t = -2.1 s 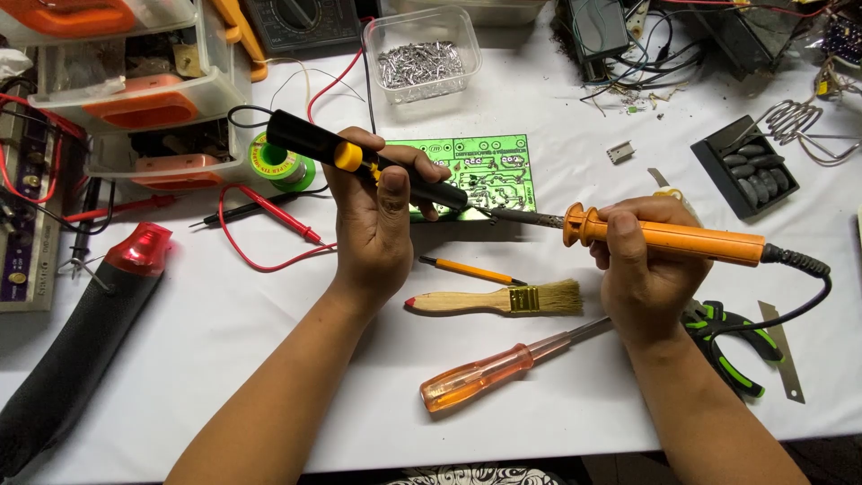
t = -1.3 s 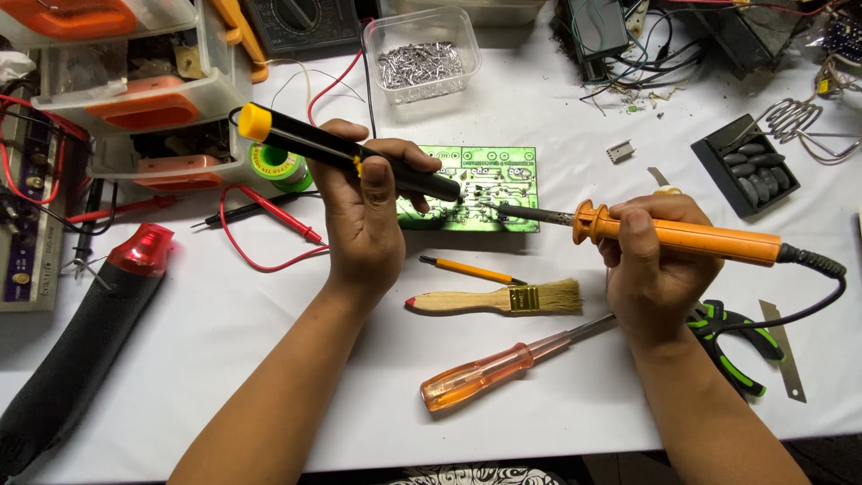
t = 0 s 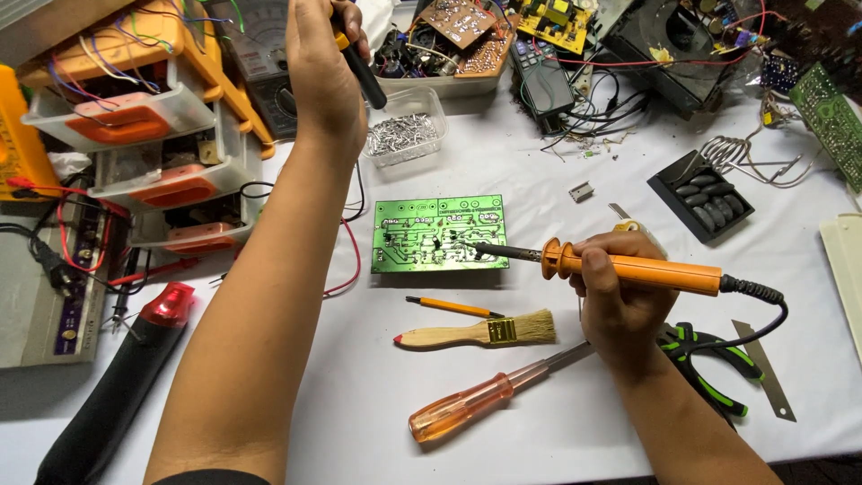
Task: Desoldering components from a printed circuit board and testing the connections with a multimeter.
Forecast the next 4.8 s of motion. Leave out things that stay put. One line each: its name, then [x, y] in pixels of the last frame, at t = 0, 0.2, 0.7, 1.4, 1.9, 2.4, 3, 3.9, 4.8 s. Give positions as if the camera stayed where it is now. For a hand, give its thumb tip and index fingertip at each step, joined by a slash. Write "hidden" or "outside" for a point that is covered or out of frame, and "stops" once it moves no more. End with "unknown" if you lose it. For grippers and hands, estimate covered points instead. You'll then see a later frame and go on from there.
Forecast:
black and yellow desoldering pump: [350, 57] [355, 58] [269, 136] [306, 219] [317, 222] [323, 220] [317, 222] [339, 217] [344, 193]
orange soldering iron: [606, 265] [608, 265] [610, 247] [573, 227] [566, 220] [562, 212] [602, 222] [595, 240] [582, 245]
green printed circuit board: [439, 234] [439, 234] [439, 234] [439, 234] [430, 227] [430, 221] [423, 221] stops
left hand: outside/[344, 16] outside/[343, 17] [243, 114]/[246, 92] [273, 212]/[290, 198] [289, 211]/[302, 202] [303, 208]/[315, 203] [326, 225]/[322, 215] [351, 222]/[344, 206] [352, 205]/[344, 163]
right hand: [595, 248]/[583, 256] [594, 252]/[583, 256] [612, 229]/[596, 233] [586, 207]/[563, 214] [583, 203]/[552, 203] [578, 200]/[550, 196] [613, 209]/[590, 208] [595, 221]/[578, 231] [580, 226]/[559, 233]

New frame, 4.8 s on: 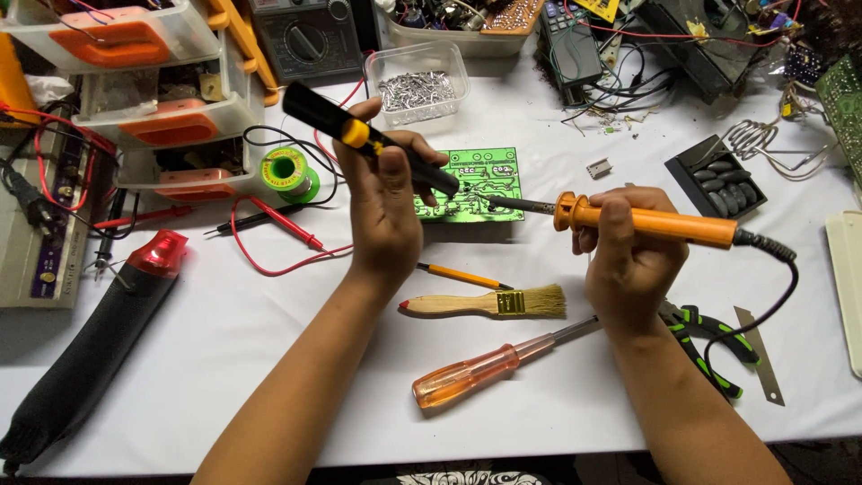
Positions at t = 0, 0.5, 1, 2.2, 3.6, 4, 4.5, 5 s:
orange soldering iron: [617, 218] [598, 232] stops
left hand: [385, 156]/[376, 110] [393, 174]/[363, 111] [391, 168]/[362, 106] [389, 165]/[385, 118] [397, 167]/[382, 118] stops
right hand: [620, 198]/[592, 205] [603, 216]/[586, 220] [595, 217]/[580, 218] [591, 219]/[578, 223] [593, 221]/[580, 224] [595, 220]/[578, 223] stops

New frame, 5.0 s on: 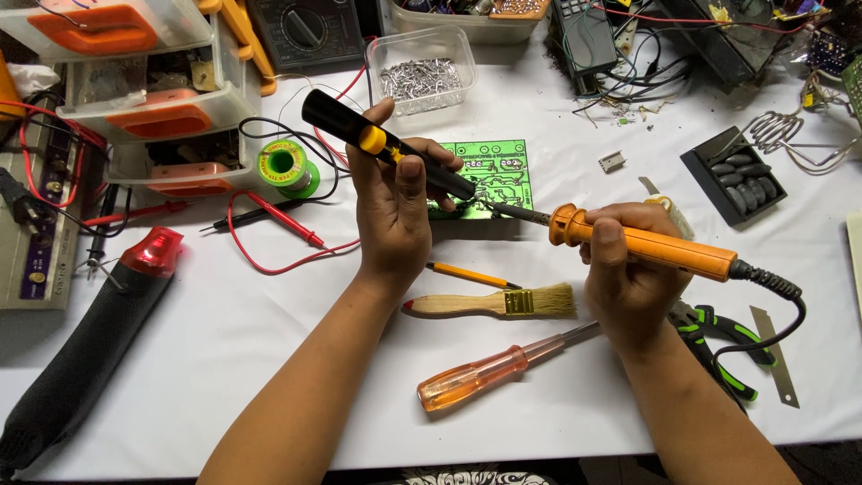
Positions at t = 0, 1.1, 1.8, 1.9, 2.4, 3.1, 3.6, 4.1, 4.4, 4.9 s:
black and yellow desoldering pump: [391, 148] [389, 146] [395, 144] [395, 140] [400, 136] [389, 135] [329, 62] outside outside outside
orange soldering iron: [613, 236] [613, 235] [614, 234] [614, 235] [615, 234] [638, 232] [645, 233] [652, 238] stops
left hand: [402, 159]/[388, 110] [401, 158]/[389, 112] [408, 159]/[397, 110] [409, 156]/[399, 107] [418, 150]/[406, 101] [403, 146]/[396, 110] [336, 60]/[324, 18] outside outside outside
right hand: [618, 220]/[599, 220] [618, 224]/[601, 224] [619, 217]/[600, 220] [620, 217]/[601, 220] [612, 216]/[599, 221] [639, 215]/[620, 218] [649, 219]/[628, 222] [651, 225]/[629, 223] stops

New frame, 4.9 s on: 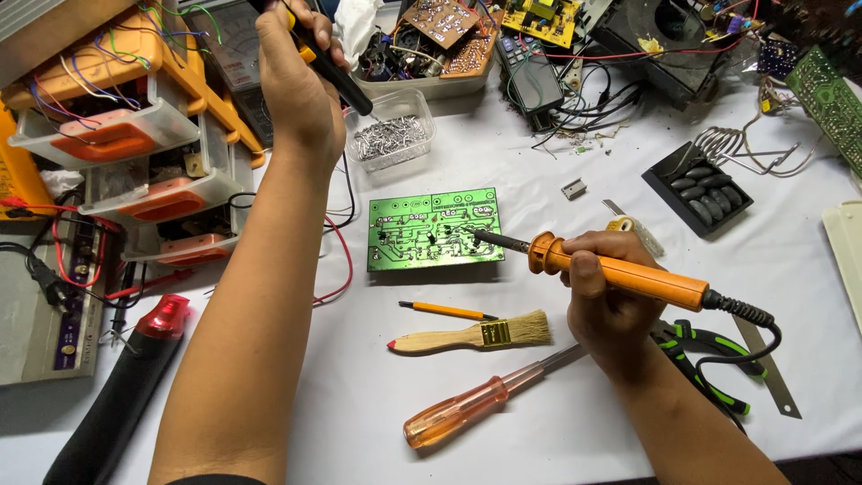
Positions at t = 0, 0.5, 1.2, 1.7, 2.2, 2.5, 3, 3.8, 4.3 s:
black and yellow desoldering pump: [312, 54] [257, 138] [356, 243] [358, 246] [339, 243] [350, 252] [427, 287] [318, 138] [295, 140]
orange soldering iron: [590, 264] [595, 244] [517, 261] [514, 262] [528, 260] [532, 261] [532, 261] [555, 263] [567, 257]
left hand: [275, 10]/[307, 27] [220, 109]/[225, 116] [320, 225]/[326, 223] [323, 228]/[330, 226] [297, 228]/[308, 224] [363, 231]/[345, 222] [478, 276]/[444, 263] [352, 113]/[322, 113] [288, 112]/[283, 112]
right hand: [583, 253]/[574, 248] [579, 257]/[592, 232] [480, 282]/[491, 275] [480, 276]/[488, 276] [488, 272]/[504, 275] [490, 278]/[510, 281] [483, 280]/[509, 280] [517, 281]/[536, 279] [546, 267]/[557, 266]

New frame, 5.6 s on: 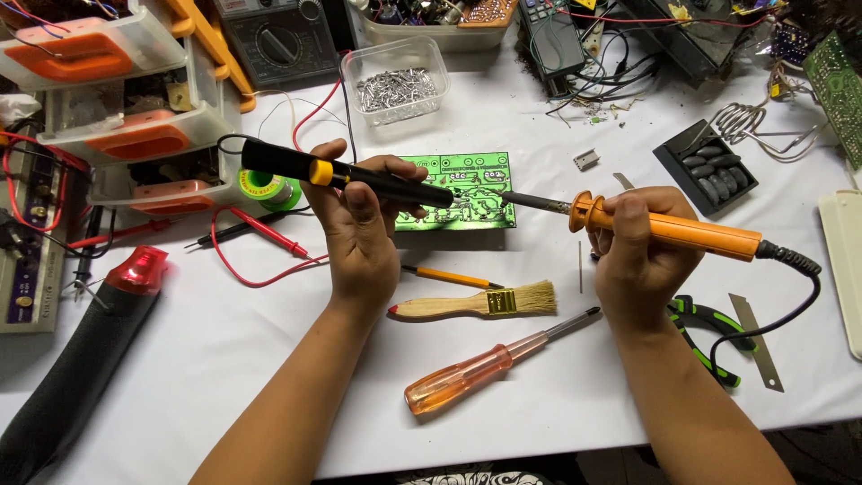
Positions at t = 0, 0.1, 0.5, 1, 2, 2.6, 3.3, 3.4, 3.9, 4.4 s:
black and yellow desoldering pump: [349, 176] [352, 176] [358, 173] [341, 169] [346, 171] [297, 166] [411, 169] [426, 170] [442, 176] [440, 167]
orange soldering iron: [636, 222] [636, 222] [633, 220] [618, 229] [602, 235] [646, 232] [658, 222] stops
green printed circuit board: [451, 189] [451, 189] [451, 189] [451, 189] [451, 189] [451, 189] [451, 189] [446, 194] [452, 193] [434, 177]
left hand: [350, 189]/[346, 147] [354, 193]/[349, 150] [361, 188]/[356, 145] [338, 181]/[334, 143] [349, 183]/[344, 148] [295, 173]/[296, 139] [427, 213]/[418, 179] [434, 213]/[421, 180] [434, 200]/[424, 185] [408, 193]/[416, 182]
right hand: [633, 195]/[608, 209] [633, 194]/[610, 210] [629, 194]/[606, 207] [613, 203]/[592, 218] [601, 204]/[584, 221] [650, 207]/[631, 223] [669, 203]/[654, 206] [672, 202]/[653, 205] [672, 204]/[651, 205] [665, 203]/[646, 205]

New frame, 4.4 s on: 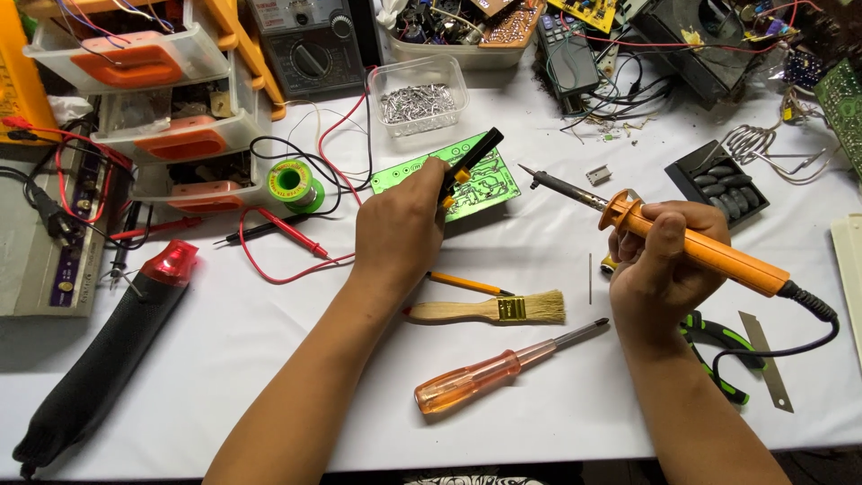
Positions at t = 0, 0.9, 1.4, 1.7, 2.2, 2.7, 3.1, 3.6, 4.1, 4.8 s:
black and yellow desoldering pump: [455, 176] [372, 296] stops
orange soldering iron: [663, 232] [658, 232] [646, 236] [643, 232] [632, 235] [614, 234] [603, 236] [586, 238] stops
green spool of solder wire: [295, 186] [295, 186] [295, 186] [295, 186] [306, 184] [315, 183] stops
left hand: [424, 200]/[433, 189] [402, 312]/[402, 278] [344, 182]/[349, 149] [310, 115]/[330, 117] [375, 126]/[379, 130] [432, 190]/[433, 187] stops
right hand: [670, 215]/[653, 218] [667, 219]/[650, 216] [656, 221]/[639, 218] [649, 220]/[634, 218] [639, 221]/[616, 218] [621, 220]/[597, 220] [607, 222]/[588, 224] [588, 225]/[569, 224] stops

